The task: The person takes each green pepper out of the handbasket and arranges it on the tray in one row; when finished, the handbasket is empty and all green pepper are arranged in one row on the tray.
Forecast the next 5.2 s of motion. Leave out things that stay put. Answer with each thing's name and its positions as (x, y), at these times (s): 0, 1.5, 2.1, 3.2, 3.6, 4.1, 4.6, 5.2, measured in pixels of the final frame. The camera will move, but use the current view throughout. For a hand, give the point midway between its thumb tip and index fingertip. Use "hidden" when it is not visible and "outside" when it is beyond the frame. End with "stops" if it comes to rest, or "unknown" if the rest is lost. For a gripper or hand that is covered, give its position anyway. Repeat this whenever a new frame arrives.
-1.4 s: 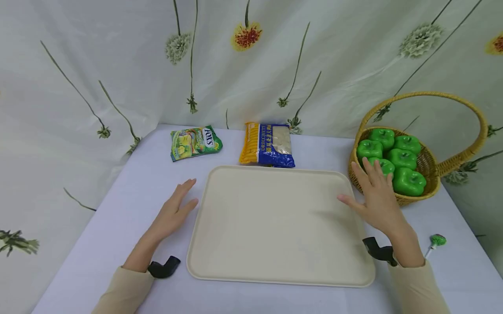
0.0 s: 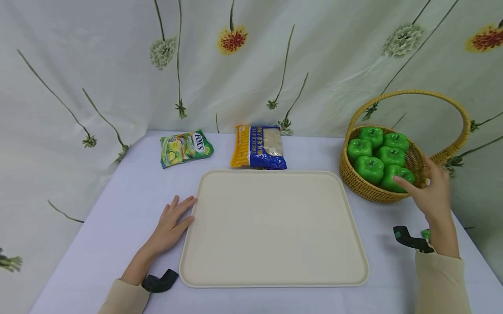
green bell pepper: (398, 179) (398, 178) (402, 176) (350, 164) (282, 169) (230, 179) (211, 187) (207, 190)
right hand: (400, 166) (392, 175) (397, 173) (343, 161) (272, 164) (218, 175) (199, 184) (197, 189)

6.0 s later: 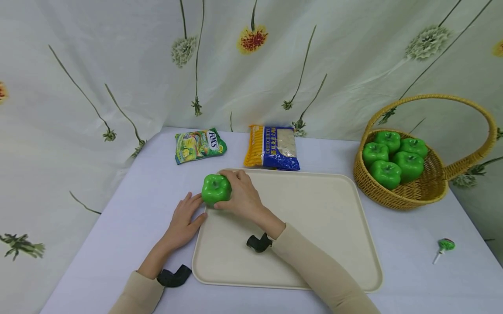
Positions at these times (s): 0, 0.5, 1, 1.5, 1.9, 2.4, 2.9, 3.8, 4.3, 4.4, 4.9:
right hand: (207, 189) (209, 189) (232, 185) (318, 172) (381, 162) (395, 164) (389, 164) (380, 169) stops

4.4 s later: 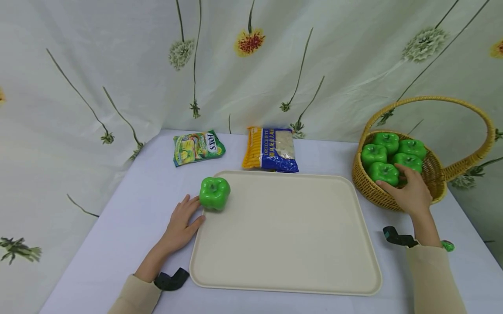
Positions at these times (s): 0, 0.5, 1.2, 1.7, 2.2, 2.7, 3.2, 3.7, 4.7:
green bell pepper: (384, 174) (385, 174) (382, 178) (382, 178) (382, 178) (382, 178) (380, 177) (382, 175) (378, 161)
right hand: (377, 171) (379, 171) (397, 165) (391, 167) (378, 169) (371, 171) (372, 171) (380, 170) (380, 159)

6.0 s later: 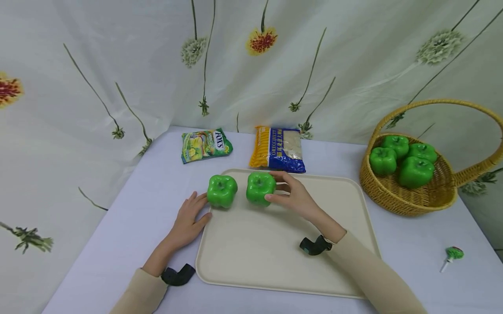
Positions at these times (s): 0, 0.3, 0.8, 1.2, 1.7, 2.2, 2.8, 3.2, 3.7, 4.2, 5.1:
green bell pepper: (261, 188) (257, 193) (250, 194) stops
right hand: (257, 185) (253, 189) (247, 189) (246, 189) (252, 189) (276, 185) (381, 160) (432, 158) (427, 159) (424, 161) (416, 164)

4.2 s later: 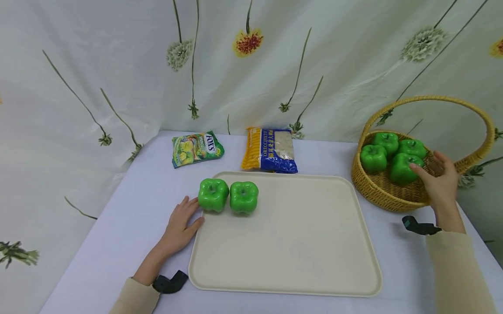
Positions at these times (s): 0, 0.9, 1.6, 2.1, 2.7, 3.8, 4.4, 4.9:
green bell pepper: (406, 168) (407, 169) (406, 169) (409, 163) (413, 161) (304, 183) (279, 193) (276, 199)
right hand: (413, 157) (406, 160) (404, 162) (408, 158) (413, 157) (299, 181) (274, 191) (270, 195)

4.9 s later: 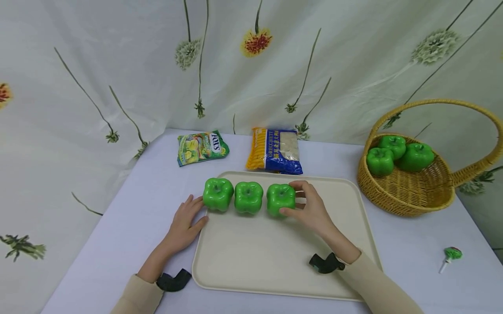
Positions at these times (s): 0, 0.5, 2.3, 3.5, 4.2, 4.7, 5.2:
right hand: (275, 196) (271, 197) (380, 154) (381, 151) (376, 155) (375, 156) (379, 157)

